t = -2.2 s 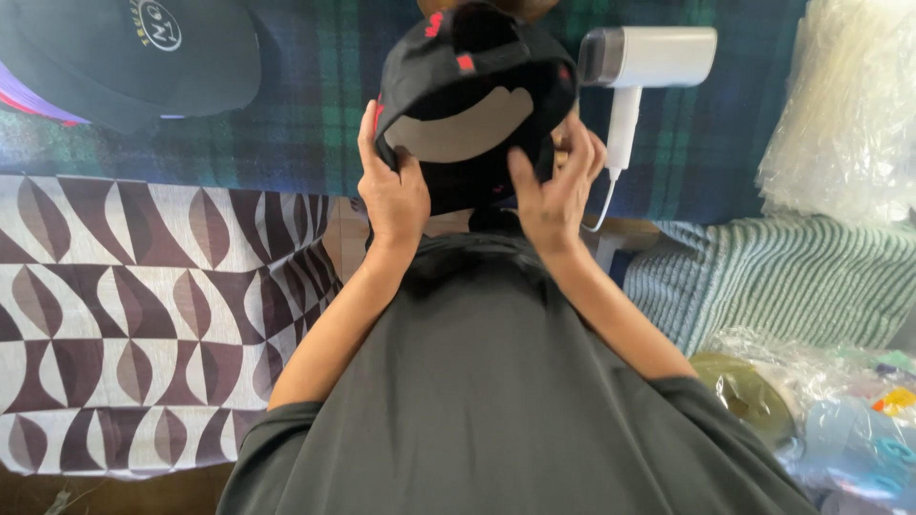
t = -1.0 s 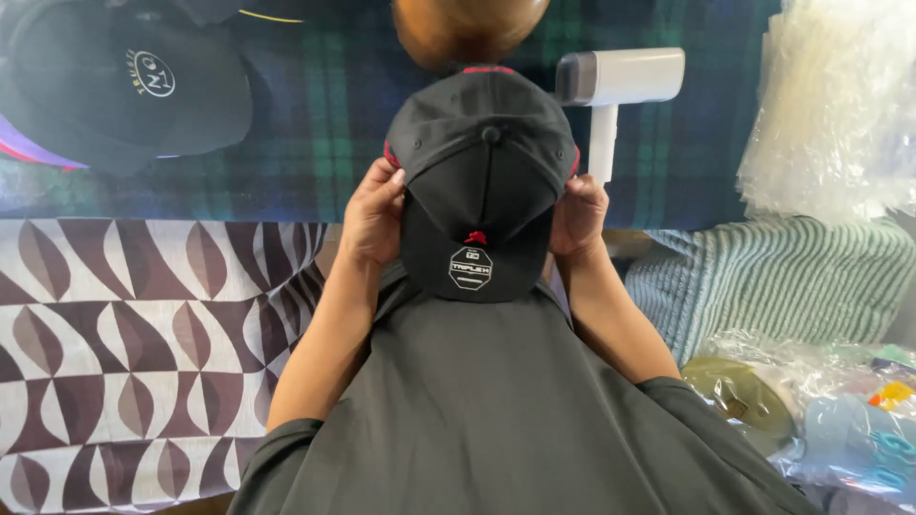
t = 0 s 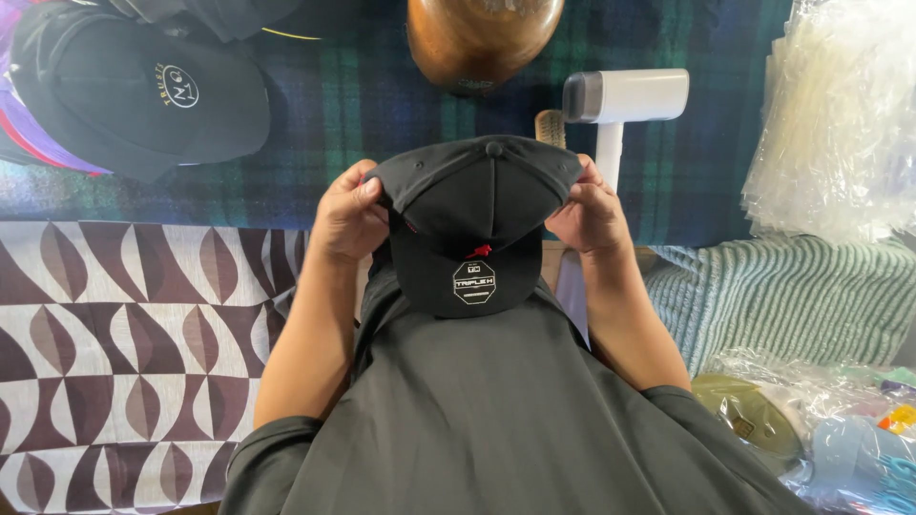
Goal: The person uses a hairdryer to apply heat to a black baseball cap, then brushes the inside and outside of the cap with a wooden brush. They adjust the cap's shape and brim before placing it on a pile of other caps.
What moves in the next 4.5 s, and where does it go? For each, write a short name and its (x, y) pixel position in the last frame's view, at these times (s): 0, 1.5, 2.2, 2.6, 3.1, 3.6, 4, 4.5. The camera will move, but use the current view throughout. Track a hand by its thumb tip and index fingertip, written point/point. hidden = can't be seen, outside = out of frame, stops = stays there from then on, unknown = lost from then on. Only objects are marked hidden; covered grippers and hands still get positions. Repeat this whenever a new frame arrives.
black cap with red logo: (475, 217) (505, 205) (461, 180) (462, 184) (455, 169) (456, 163) (454, 159) (445, 168)
left hand: (379, 180)/(378, 183) (317, 101)/(401, 88) (368, 153)/(402, 143) (383, 175)/(414, 168) (423, 188)/(389, 170) (435, 188)/(388, 156) (430, 175)/(390, 161) (411, 200)/(384, 191)
right hand: (566, 189)/(569, 171) (564, 181)/(530, 175) (533, 174)/(514, 167) (501, 217)/(516, 165) (497, 197)/(517, 188) (474, 182)/(519, 137) (472, 167)/(520, 118) (488, 183)/(508, 156)

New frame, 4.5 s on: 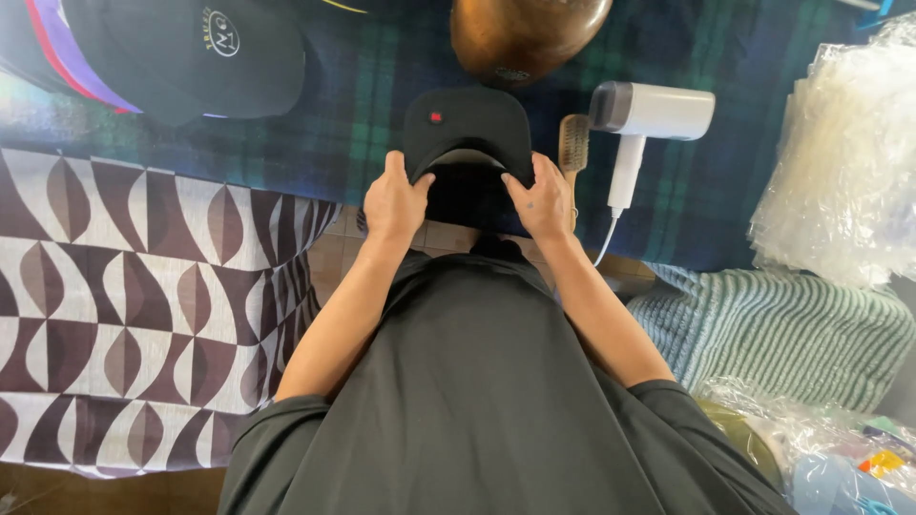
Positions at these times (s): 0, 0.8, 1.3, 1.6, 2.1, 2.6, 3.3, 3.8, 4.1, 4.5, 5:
black cap with red logo: (468, 154) (472, 157) (480, 149) (485, 147) (480, 152) (496, 169) (482, 220) (247, 77) (228, 47) (215, 40) (215, 40)
left hand: (431, 181)/(406, 168) (413, 179)/(396, 176) (489, 214)/(499, 197) (491, 215)/(498, 203) (431, 180)/(393, 139) (415, 213)/(434, 204) (409, 183)/(425, 168) (179, 75)/(193, 62) (147, 41)/(146, 32) (114, 43)/(102, 48) (192, 114)/(169, 118)
right hand: (507, 177)/(530, 153) (531, 166)/(550, 165) (513, 183)/(562, 143) (521, 166)/(566, 142) (530, 171)/(546, 165) (580, 193)/(572, 169) (523, 157)/(510, 124) (332, 117)/(332, 87) (313, 72)/(326, 39) (305, 41)/(304, 22) (227, 9)/outside

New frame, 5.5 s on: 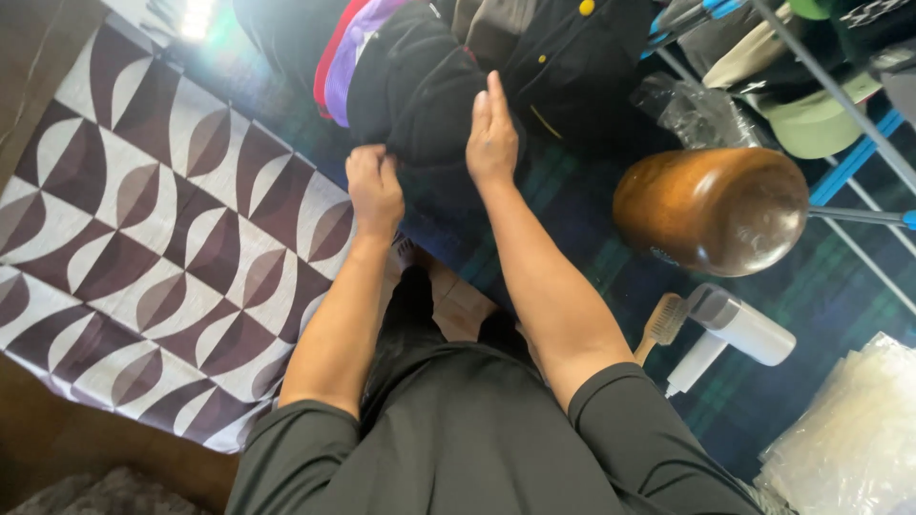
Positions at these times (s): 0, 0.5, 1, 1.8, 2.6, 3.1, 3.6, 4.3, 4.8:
stack of nested caps with yellow-buttoned black cap: (555, 46) (555, 46) (555, 46) (555, 46) outside outside outside outside outside
left hand: (386, 160)/(388, 157) (373, 141)/(335, 116) (303, 22)/outside outside outside outside outside outside unknown
right hand: (482, 98)/(494, 73) (444, 155)/(488, 103) (423, 162)/(492, 102) (405, 150)/(472, 90) (543, 109)/(631, 47) (512, 88)/(578, 27) (504, 71)/(568, 8) (496, 62)/(572, 0) (515, 88)/(598, 25)

